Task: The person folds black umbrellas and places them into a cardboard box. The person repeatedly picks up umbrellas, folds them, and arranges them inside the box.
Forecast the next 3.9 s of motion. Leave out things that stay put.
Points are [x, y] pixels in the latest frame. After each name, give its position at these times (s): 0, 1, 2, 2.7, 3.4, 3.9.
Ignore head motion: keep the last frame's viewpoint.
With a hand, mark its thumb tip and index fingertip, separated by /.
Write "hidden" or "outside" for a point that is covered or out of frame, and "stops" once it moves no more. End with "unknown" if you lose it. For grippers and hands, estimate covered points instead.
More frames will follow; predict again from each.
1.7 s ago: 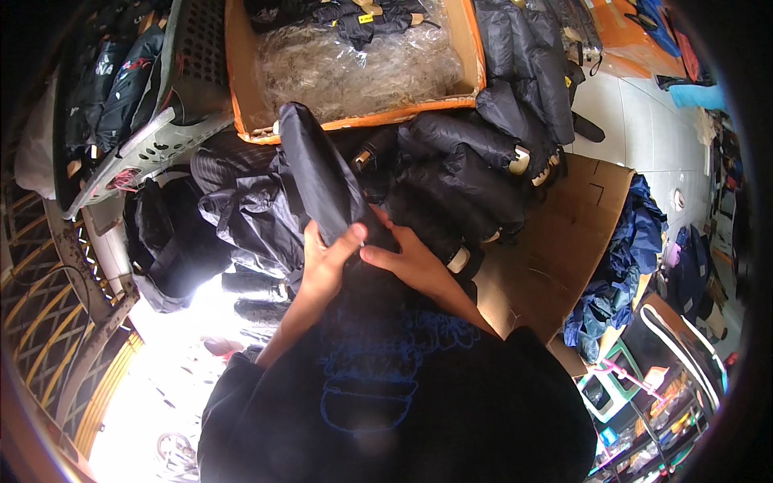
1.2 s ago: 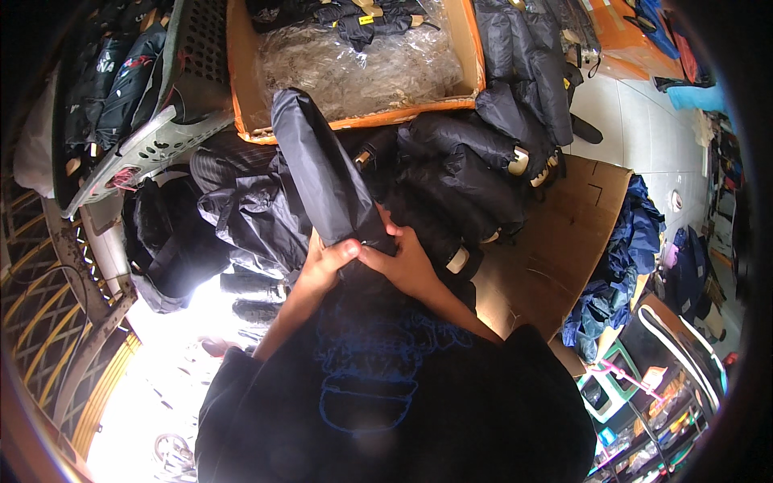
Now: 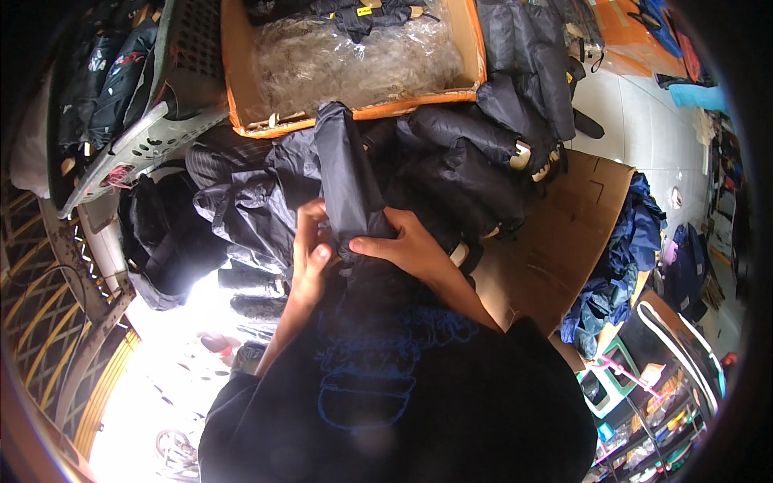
black folded umbrella in sleeve: [353, 193] [303, 171] [318, 165] [306, 167] [323, 111] [307, 139]
left hand: [329, 248]/[341, 207] [320, 203]/[345, 161] [388, 225]/[384, 176] [397, 232]/[382, 162] [344, 165]/[357, 95] [371, 204]/[369, 131]
right hand: [351, 250]/[350, 231] [344, 239]/[354, 196] [363, 220]/[365, 183] [362, 229]/[383, 165] [354, 211]/[374, 156] [349, 234]/[373, 165]

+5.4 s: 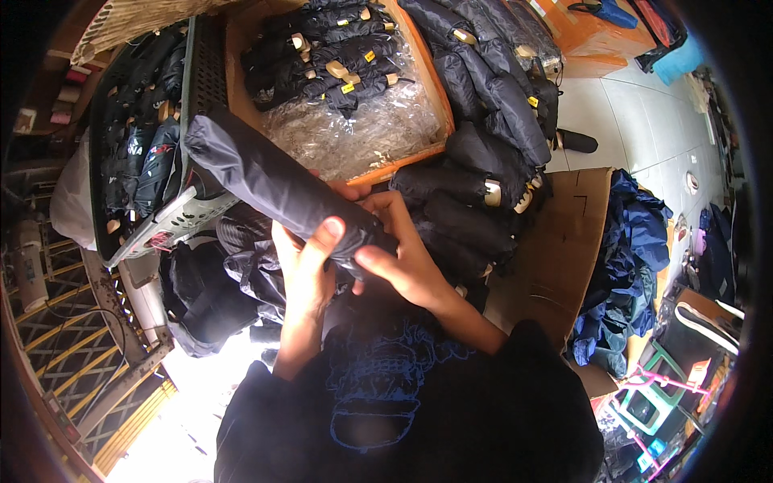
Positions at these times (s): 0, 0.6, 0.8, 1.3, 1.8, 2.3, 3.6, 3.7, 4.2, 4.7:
black folded umbrella in sleeve: [290, 191] [295, 195] [300, 194] [296, 177] [295, 193] [279, 212] [300, 212] [296, 202] [298, 194] [297, 179]
left hand: [341, 221]/[326, 181] [346, 234]/[344, 188] [336, 237]/[341, 174] [349, 226]/[345, 177] [351, 238]/[339, 175] [360, 246]/[333, 188] [372, 251]/[368, 185] [362, 247]/[353, 178] [339, 238]/[339, 175] [342, 215]/[341, 176]
right hand: [351, 254]/[360, 211] [341, 258]/[367, 200] [360, 249]/[367, 196] [353, 246]/[356, 207] [349, 261]/[350, 235] [349, 259]/[364, 230] [372, 242]/[360, 217] [365, 251]/[357, 226] [357, 263]/[350, 222] [350, 258]/[352, 245]

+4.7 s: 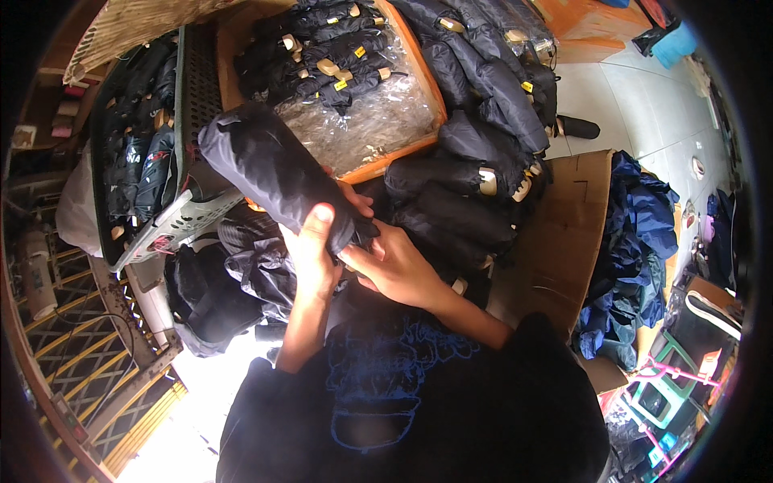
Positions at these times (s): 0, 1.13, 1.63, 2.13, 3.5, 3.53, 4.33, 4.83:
black folded umbrella in sleeve: [286, 178] [386, 197] [371, 226] hidden hidden hidden hidden hidden
black folded umbrella with yellow tag: hidden hidden hidden hidden [333, 50] [334, 67] [358, 207] [383, 228]
black fabric umbrella sleeve: hidden hidden hidden [308, 247] [295, 228] [299, 226] [295, 206] [312, 216]
left hand: [324, 209]/[327, 171] [352, 222]/[356, 185] [351, 248]/[349, 228] [311, 259]/[308, 253] [277, 220]/[273, 220] [278, 219]/[274, 219] [289, 233]/[290, 225] [336, 223]/[317, 212]
right hand: [339, 252]/[343, 240] [382, 243]/[386, 177] [422, 250]/[440, 240] [344, 205]/[355, 189] [460, 102]/[430, 40] [446, 108]/[403, 58] [375, 178]/[324, 195] [400, 200]/[352, 216]

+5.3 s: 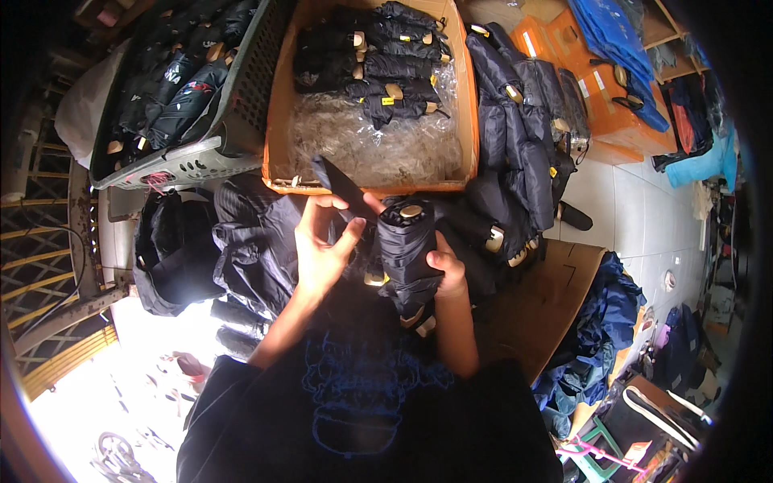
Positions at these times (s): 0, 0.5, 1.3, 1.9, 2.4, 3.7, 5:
black folded umbrella with yellow tag: [408, 256] [386, 283] [383, 266] [392, 265] [394, 262] [373, 269] [334, 286]
black fabric umbrella sleeve: [343, 191] [352, 200] [347, 187] [349, 188] [356, 188] [338, 197] [315, 223]
left hand: [356, 222]/[341, 206] [338, 222]/[331, 217] [342, 224]/[338, 215] [348, 231]/[349, 222] [347, 238]/[353, 224] [345, 248]/[337, 237] [326, 275]/[314, 259]
right hand: [433, 254]/[389, 218] [388, 270]/[370, 238] [385, 261]/[379, 231] [387, 262]/[397, 214] [394, 255]/[404, 207] [358, 270]/[379, 218] [340, 287]/[348, 265]

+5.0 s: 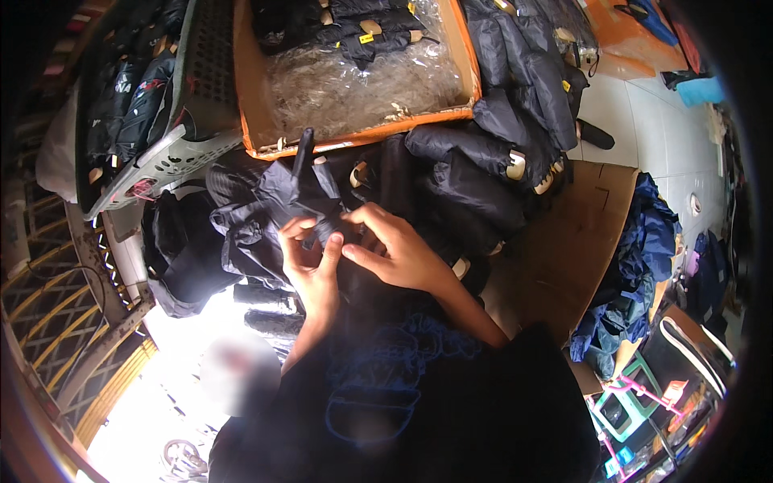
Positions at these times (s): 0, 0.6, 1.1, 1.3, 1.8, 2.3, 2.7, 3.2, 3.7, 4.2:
black folded umbrella with yellow tag: [344, 248] [322, 260] [333, 273] [332, 274] [324, 270] [337, 273] [327, 271] [329, 273] [334, 273] [327, 273]
black fabric umbrella sleeve: [309, 184] [298, 183] [310, 187] [305, 189] [304, 188] [302, 206] [289, 205] [279, 217] [283, 225] [278, 222]
left hand: [334, 237]/[318, 222] [328, 256]/[306, 237] [317, 250]/[310, 238] [316, 254]/[309, 246] [288, 235]/[304, 221] [307, 259]/[315, 242] [286, 236]/[313, 207] [293, 250]/[305, 223] [315, 264]/[325, 234] [292, 262]/[314, 223]
right hand: [350, 248]/[355, 221] [341, 229]/[332, 220] [340, 250]/[332, 239] [337, 245]/[333, 235] [329, 264]/[325, 259] [318, 276]/[321, 219] [311, 282]/[312, 232] [319, 293]/[324, 232] [328, 293]/[326, 236] [319, 287]/[325, 246]

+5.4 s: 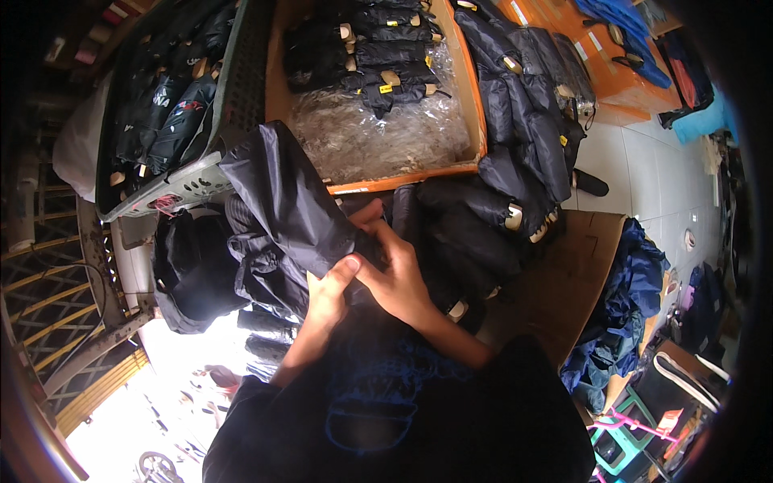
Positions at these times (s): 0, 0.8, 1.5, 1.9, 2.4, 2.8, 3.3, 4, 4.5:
black folded umbrella with yellow tag: [358, 260] [375, 250] [365, 227] [375, 229] [379, 235] [390, 239] [395, 220] [421, 216] [436, 219]
black fabric umbrella sleeve: [290, 197] [295, 165] [285, 139] [297, 147] [316, 147] [303, 161] [346, 112] [395, 115] [416, 98]
left hand: [356, 258]/[366, 217] [363, 234]/[370, 195] [350, 178]/[348, 150] [375, 208]/[370, 176] [368, 210]/[379, 181] [372, 234]/[382, 185] [356, 208]/[351, 195] [387, 191]/[385, 183] [416, 196]/[413, 187]
right hand: [346, 258]/[354, 230] [369, 242]/[369, 238] [342, 261]/[385, 185] [360, 253]/[387, 195] [368, 251]/[378, 202] [363, 256]/[395, 214] [376, 242]/[391, 185] [412, 234]/[420, 178] [413, 239]/[446, 181]

